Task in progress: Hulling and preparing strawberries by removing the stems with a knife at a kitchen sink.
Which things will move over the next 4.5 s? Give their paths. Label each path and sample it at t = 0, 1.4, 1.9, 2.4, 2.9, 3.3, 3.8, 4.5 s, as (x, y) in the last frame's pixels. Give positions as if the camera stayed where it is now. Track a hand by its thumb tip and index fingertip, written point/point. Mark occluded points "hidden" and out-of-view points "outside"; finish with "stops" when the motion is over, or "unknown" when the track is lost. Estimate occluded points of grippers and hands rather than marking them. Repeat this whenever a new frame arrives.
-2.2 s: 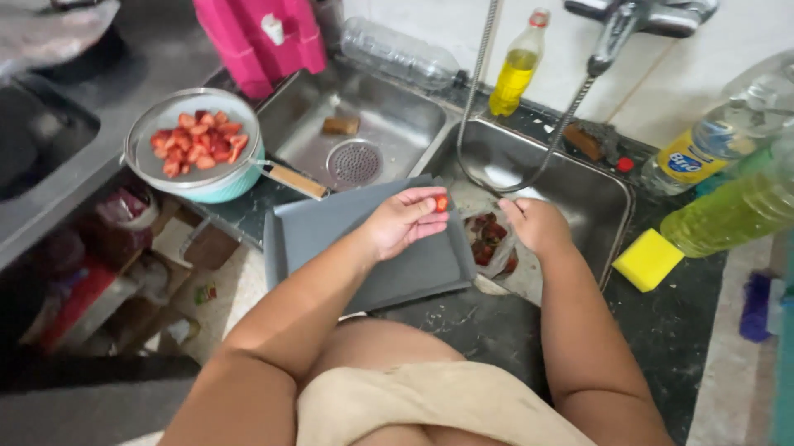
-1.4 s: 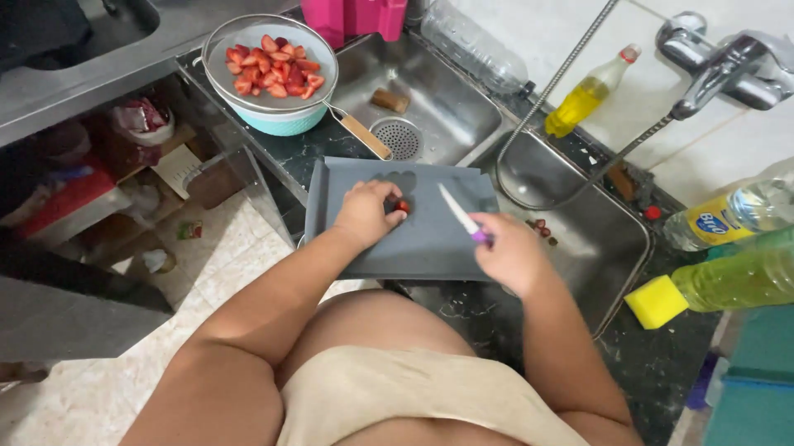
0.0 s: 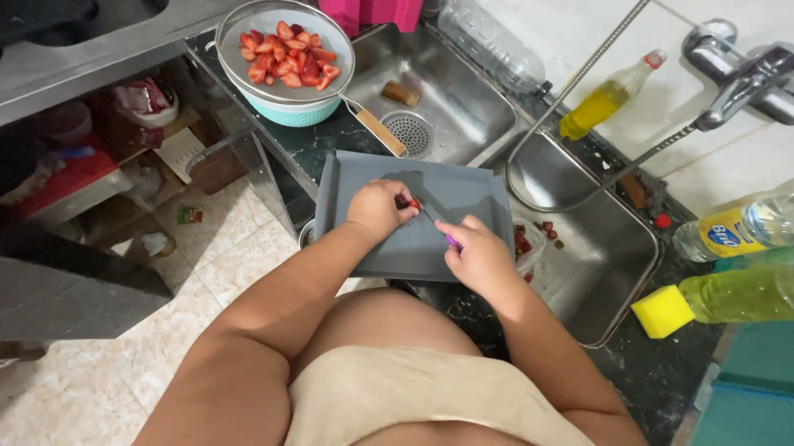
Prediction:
purple-handled paring knife: (437, 225) (434, 229) (435, 221) (432, 219) (433, 215) (429, 219) (491, 238) (555, 232)
strawberry: (411, 204) (411, 205) (414, 205) (411, 205) (413, 205) (414, 204) (411, 215) (287, 29)
left hand: (417, 213)/(406, 203) (411, 213)/(401, 204) (409, 212)/(401, 205) (408, 215)/(419, 198) (411, 218)/(418, 204) (411, 221)/(421, 201) (409, 223)/(414, 222) (279, 22)/(291, 19)
right hand: (454, 250)/(440, 228) (452, 256)/(433, 233) (454, 250)/(435, 228) (456, 251)/(438, 229) (453, 247)/(433, 225) (446, 249)/(429, 226) (517, 269)/(497, 240) (550, 242)/(545, 243)

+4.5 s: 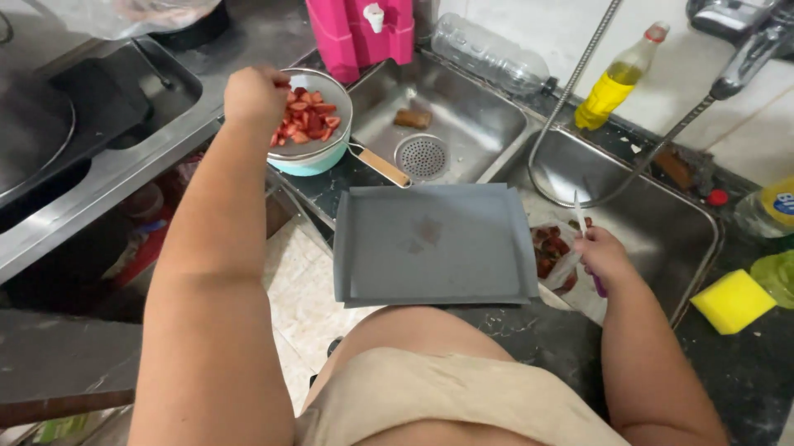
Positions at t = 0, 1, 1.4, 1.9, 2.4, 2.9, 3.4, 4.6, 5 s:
purple-handled paring knife: (583, 229) (552, 232) (587, 220) (605, 218) (592, 190) (583, 192) (565, 201) (574, 200) (582, 199)
strawberry: hidden hidden (578, 226) (573, 216) (559, 208) (568, 198) (572, 203) (537, 197) (440, 225)
left hand: (278, 91)/(288, 85) (457, 255)/(457, 238) (464, 251)/(464, 236) (582, 223)/(594, 205) (555, 218)/(558, 186) (562, 209)/(571, 174) (567, 213)/(578, 189) (533, 202)/(537, 184) (441, 236)/(450, 217)
right hand: (579, 242)/(574, 242) (544, 266)/(559, 245) (571, 230)/(588, 229) (579, 209)/(577, 212) (583, 204)/(583, 214) (577, 201)/(587, 203) (573, 206)/(592, 211) (578, 212)/(589, 218) (581, 220)/(584, 214)

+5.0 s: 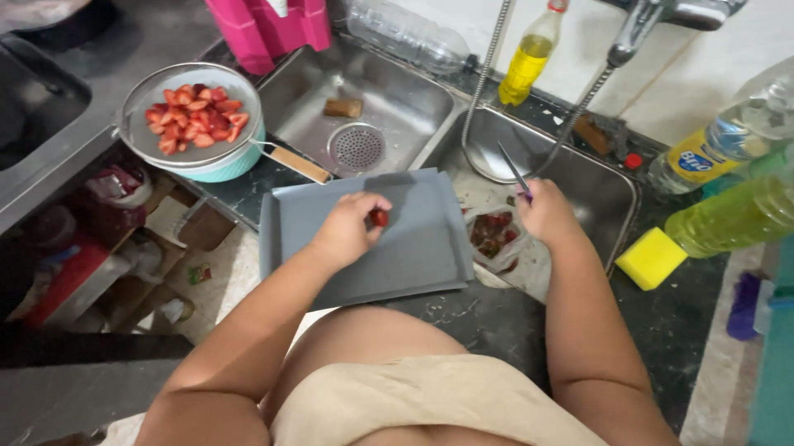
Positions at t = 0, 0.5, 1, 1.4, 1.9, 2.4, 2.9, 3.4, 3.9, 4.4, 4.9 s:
purple-handled paring knife: (517, 175) (391, 226) (378, 236) (371, 234) (382, 241) (372, 240) (376, 243) (368, 241) (371, 245) (366, 242) (392, 255)
strawberry: (378, 218) (355, 222) (357, 221) (358, 224) (363, 225) (360, 226) (362, 226) (366, 225) stops
left hand: (381, 230)/(388, 209) (365, 230)/(351, 212) (366, 230)/(356, 219) (365, 231)/(356, 221) (363, 231)/(353, 222) (365, 233)/(354, 224) (365, 232)/(354, 223) (367, 231)/(356, 224) (366, 228)/(356, 225) (365, 228)/(358, 226) (362, 234)/(356, 201)
right hand: (519, 197)/(521, 190) (417, 249)/(394, 220) (401, 260)/(383, 240) (395, 253)/(371, 232) (400, 263)/(379, 239) (389, 260)/(368, 235) (395, 268)/(372, 242) (384, 262)/(362, 237) (392, 271)/(369, 243) (389, 264)/(367, 241) (416, 275)/(391, 252)

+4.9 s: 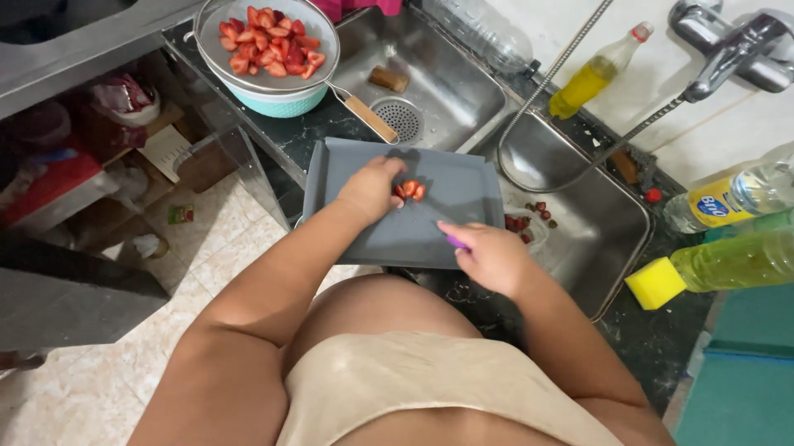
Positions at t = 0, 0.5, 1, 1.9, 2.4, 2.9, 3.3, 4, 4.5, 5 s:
purple-handled paring knife: (440, 228) (504, 185) (544, 182) (544, 209) (521, 201) (508, 211) (567, 187) (567, 172) (537, 171) (532, 181)
strawberry: (409, 191) (426, 193) (439, 187) hidden hidden hidden hidden hidden hidden hidden
strawberry: hidden hidden hidden hidden hidden hidden (549, 197) (532, 183) (519, 184) (517, 183)
left hand: (401, 205)/(403, 171) (427, 195)/(421, 200) (433, 191)/(433, 198) (437, 108)/(456, 66) (448, 218)/(446, 195) (445, 220)/(448, 195) (443, 218)/(443, 195) (540, 195)/(534, 180) (519, 192)/(523, 173) (510, 188)/(512, 174)
right hand: (461, 251)/(439, 225) (509, 212)/(512, 184) (542, 200)/(551, 174) (523, 214)/(532, 214) (523, 222)/(522, 219) (511, 236)/(512, 223) (536, 205)/(549, 192) (540, 187)/(544, 180) (545, 175)/(538, 183) (521, 189)/(538, 190)

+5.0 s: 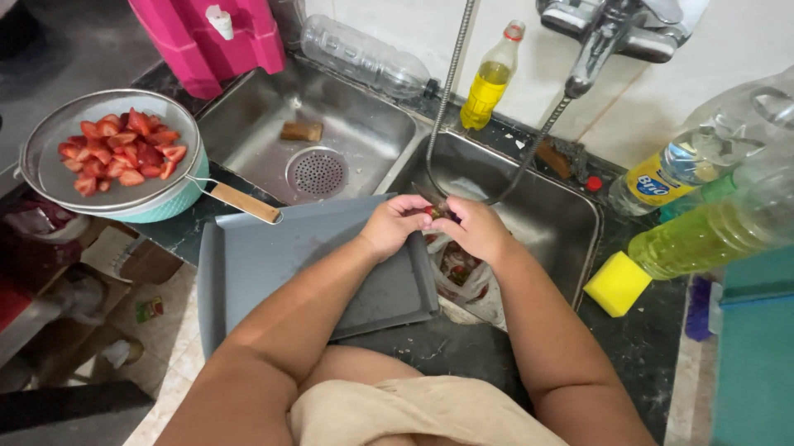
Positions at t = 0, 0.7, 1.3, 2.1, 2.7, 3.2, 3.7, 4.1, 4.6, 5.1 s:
purple-handled paring knife: (442, 211) (434, 209) (474, 199) (402, 227) (358, 262) (348, 260) (353, 263) (353, 267) stops
strawberry: (432, 213) (431, 213) (430, 208) (332, 252) (330, 251) (329, 251) (334, 246) (331, 253) stops
left hand: (430, 219)/(429, 203) (434, 219)/(431, 206) (431, 217)/(431, 196) (342, 269)/(334, 244) (335, 260)/(326, 251) stops
right hand: (432, 222)/(452, 218) (431, 220)/(458, 225) (462, 212)/(476, 217) (426, 248)/(408, 215) (382, 279)/(357, 259) (378, 285)/(353, 264) (378, 284)/(357, 265) (372, 287)/(352, 267) stops

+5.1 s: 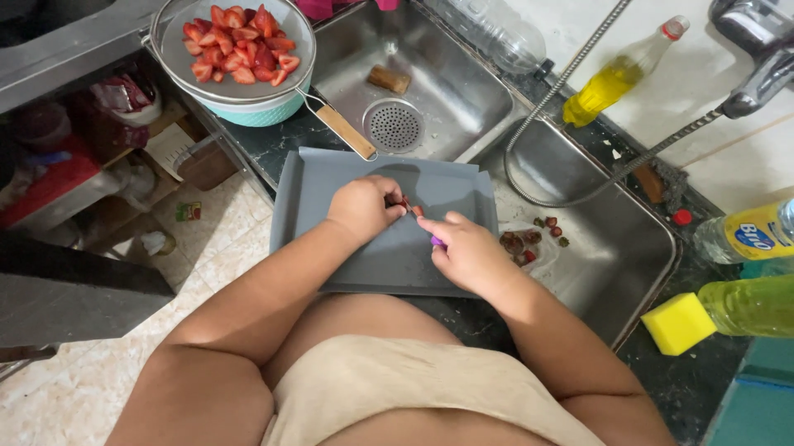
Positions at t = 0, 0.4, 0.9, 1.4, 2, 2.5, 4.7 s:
purple-handled paring knife: (426, 225) (428, 230) (472, 203) (547, 198) (546, 222) (539, 224) (583, 195)
left hand: (402, 211)/(396, 202) (399, 210)/(394, 200) (413, 226)/(422, 213) (411, 217)/(418, 223) outside (433, 127)/(440, 97) (481, 219)/(491, 196)
right hand: (438, 248)/(421, 223) (443, 253)/(421, 229) (485, 214)/(470, 186) (555, 193)/(538, 164) (537, 233)/(538, 236) (533, 232)/(538, 242) (550, 219)/(554, 214)

